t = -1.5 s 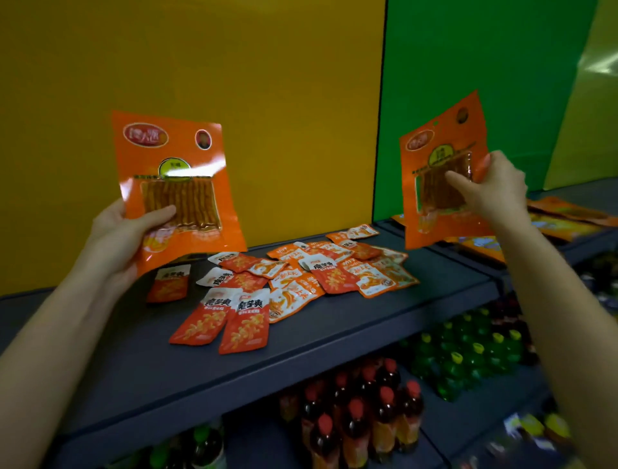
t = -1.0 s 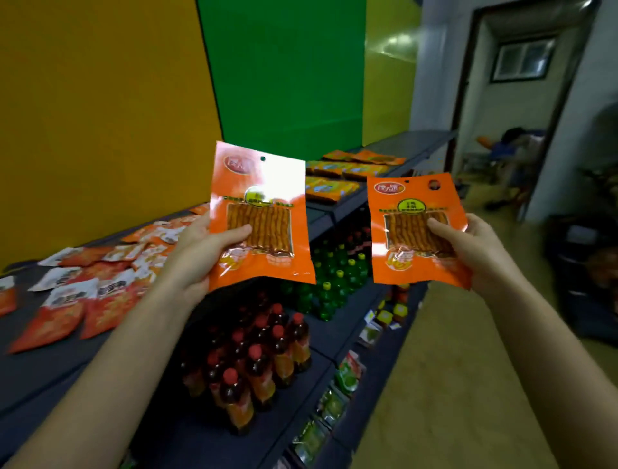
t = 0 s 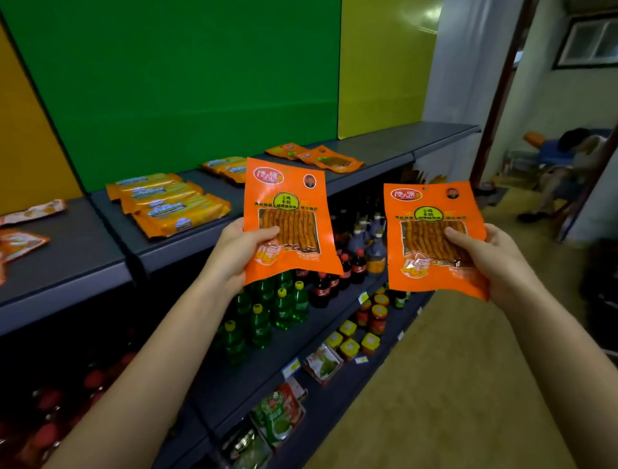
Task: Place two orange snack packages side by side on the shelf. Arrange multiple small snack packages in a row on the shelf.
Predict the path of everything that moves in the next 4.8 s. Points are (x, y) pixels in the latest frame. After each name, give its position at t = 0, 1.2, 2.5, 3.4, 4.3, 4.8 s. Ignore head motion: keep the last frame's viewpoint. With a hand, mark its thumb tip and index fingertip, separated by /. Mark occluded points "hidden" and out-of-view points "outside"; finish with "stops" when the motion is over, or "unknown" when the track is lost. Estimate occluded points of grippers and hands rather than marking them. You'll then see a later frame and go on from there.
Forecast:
large orange snack package: (288, 220) (388, 139) (346, 136) (383, 120) hidden hidden
large orange snack package: (435, 238) (440, 144) (387, 147) (389, 143) hidden hidden
left hand: (280, 227)/(278, 216) (386, 142)/(384, 138) (343, 143)/(331, 148) (364, 127)/(357, 125) (452, 309)/(445, 320) (449, 441)/(440, 464)
right hand: (443, 226)/(451, 223) (447, 140)/(444, 137) (389, 142)/(387, 138) (391, 130)/(384, 126) (393, 233)/(382, 234) (351, 286)/(335, 285)

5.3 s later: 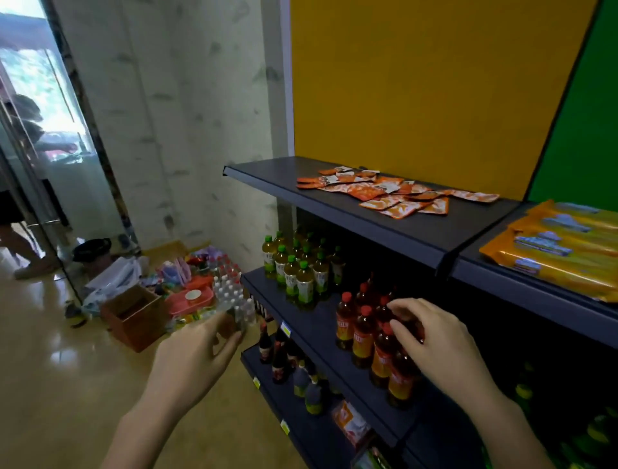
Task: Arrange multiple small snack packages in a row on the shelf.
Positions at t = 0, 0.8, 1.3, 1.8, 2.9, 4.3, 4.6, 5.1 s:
small orange-and-white snack packet: (404, 209) (404, 209) (404, 209) (417, 208) (443, 207) (490, 173) stops
small orange-and-white snack packet: (381, 202) (381, 202) (381, 202) (387, 203) (355, 177) (408, 162) (438, 166) (458, 189)
small orange-and-white snack packet: hidden hidden hidden hidden hidden (397, 169) (430, 165) (444, 196)
left hand: (246, 332)/(239, 327) (356, 189)/(357, 192) (394, 197)/(386, 192) (406, 198)/(393, 190) (376, 178)/(373, 177) (414, 161)/(418, 163) (445, 167)/(448, 167) (466, 186)/(457, 188)
right hand: (390, 322)/(384, 307) (403, 199)/(414, 198) (388, 193)/(428, 205) (403, 201)/(422, 208) (431, 197)/(455, 208) (485, 162)/(494, 162) (483, 163)/(489, 162) (483, 164)/(486, 164)

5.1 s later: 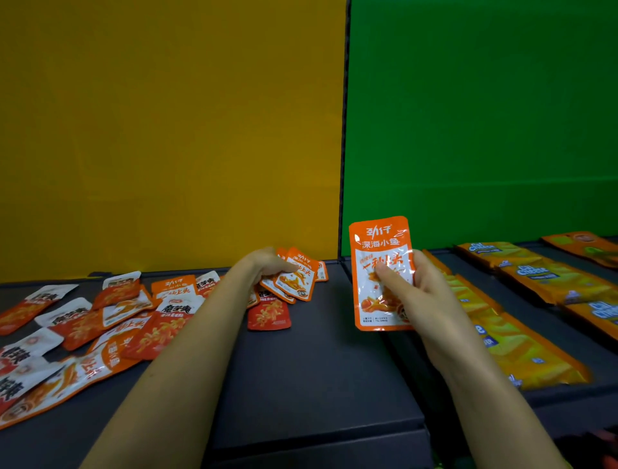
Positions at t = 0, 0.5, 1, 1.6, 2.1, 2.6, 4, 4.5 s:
small orange-and-white snack packet: (382, 274) (387, 279) (419, 275) outside outside outside outside outside
small orange-and-white snack packet: (298, 275) (301, 274) (283, 237) (431, 321) outside outside outside outside
small orange-and-white snack packet: (276, 285) (279, 272) (254, 229) (371, 317) outside outside outside outside
small orange-and-white snack packet: (320, 271) (326, 270) (320, 230) (502, 300) outside outside outside outside
left hand: (301, 267)/(282, 267) (301, 272)/(290, 266) (283, 230)/(279, 219) (429, 307)/(420, 300) outside outside outside outside
right hand: (375, 261)/(375, 258) (379, 264)/(380, 257) (411, 265)/(409, 257) outside outside outside outside outside

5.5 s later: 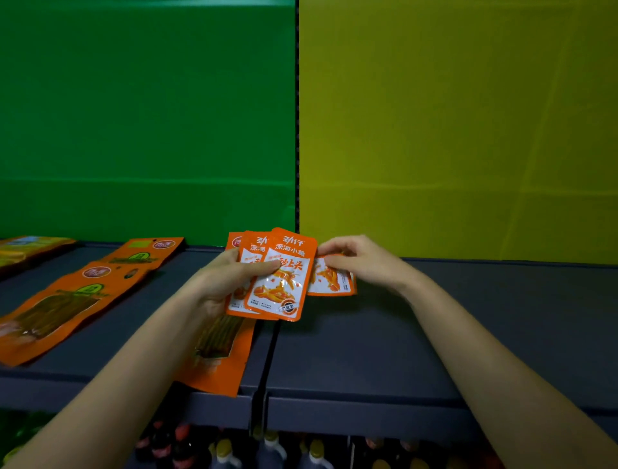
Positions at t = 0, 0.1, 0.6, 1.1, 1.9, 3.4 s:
small orange-and-white snack packet: (283, 274) (289, 274) (276, 260) (285, 268) (347, 357) (342, 376)
small orange-and-white snack packet: (248, 273) (255, 273) (243, 270) (257, 287) (263, 272) (408, 277)
small orange-and-white snack packet: (332, 278) (338, 290) (350, 311) (338, 311) (335, 302) hidden
left hand: (283, 266)/(277, 262) (289, 266)/(283, 262) (274, 253)/(273, 255) (285, 261)/(282, 263) (270, 248)/(277, 259) (395, 271)/(390, 266)
right hand: (318, 257)/(312, 256) (321, 271)/(325, 270) (359, 295)/(366, 314) (350, 297)/(367, 308) (351, 339)/(371, 365) (510, 324)/(522, 336)

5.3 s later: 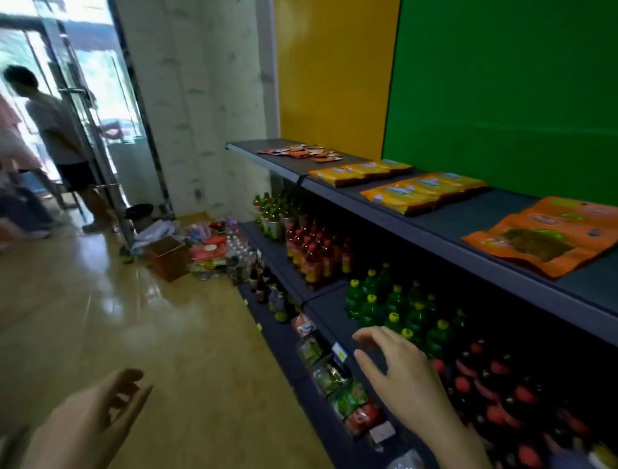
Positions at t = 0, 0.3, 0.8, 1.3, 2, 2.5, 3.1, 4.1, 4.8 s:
bunch of small orange-and-white snack packets: hidden hidden hidden hidden hidden (294, 155) (294, 155) (305, 148) (319, 152)
left hand: (147, 406)/(149, 392) (140, 351)/(139, 344) (136, 273)/(134, 271) (121, 265)/(120, 262) (182, 186)/(182, 185) (238, 147)/(242, 147) (275, 147)/(279, 148) (304, 144)/(301, 147) (302, 150)/(302, 148)
right hand: (353, 343)/(347, 330) (315, 324)/(313, 318) (260, 242)/(258, 239) (218, 231)/(217, 230) (231, 183)/(231, 182) (264, 150)/(264, 151) (278, 146)/(293, 154) (298, 143)/(302, 146) (314, 147)/(318, 149)

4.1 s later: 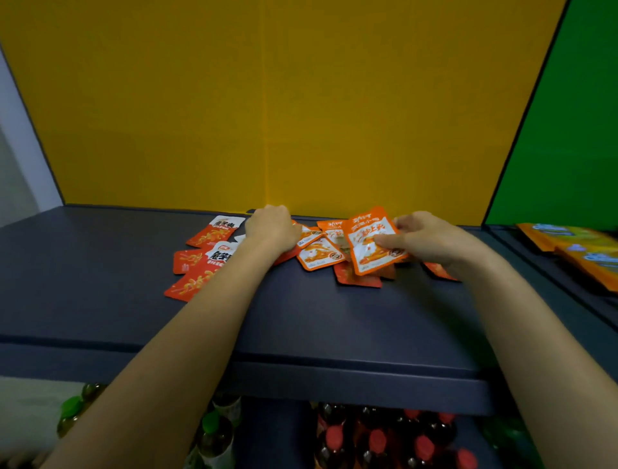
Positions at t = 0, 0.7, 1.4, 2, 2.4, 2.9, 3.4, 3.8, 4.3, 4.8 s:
bunch of small orange-and-white snack packets: (373, 242) (343, 230) (335, 227) (364, 175) (380, 196) (385, 202) (378, 204) (376, 208) (378, 209) (450, 212)
bunch of small orange-and-white snack packets: (320, 252) (320, 252) (273, 259) (282, 250) (295, 252) (298, 255) (291, 274) (302, 277) (303, 289) (254, 292)
left hand: (298, 221)/(279, 228) (317, 240)/(271, 228) (304, 256)/(271, 228) (300, 229)/(289, 219) (328, 251)/(287, 235) (313, 251)/(281, 228) (278, 258)/(259, 261) (289, 261)/(261, 265) (287, 274)/(273, 267) (261, 254)/(262, 242)
right hand: (370, 238)/(372, 240) (344, 225)/(355, 227) (320, 228)/(341, 226) (354, 170)/(365, 166) (371, 188)/(378, 184) (376, 194)/(384, 191) (370, 197)/(377, 192) (369, 200)/(376, 196) (372, 198)/(380, 197) (444, 197)/(443, 192)

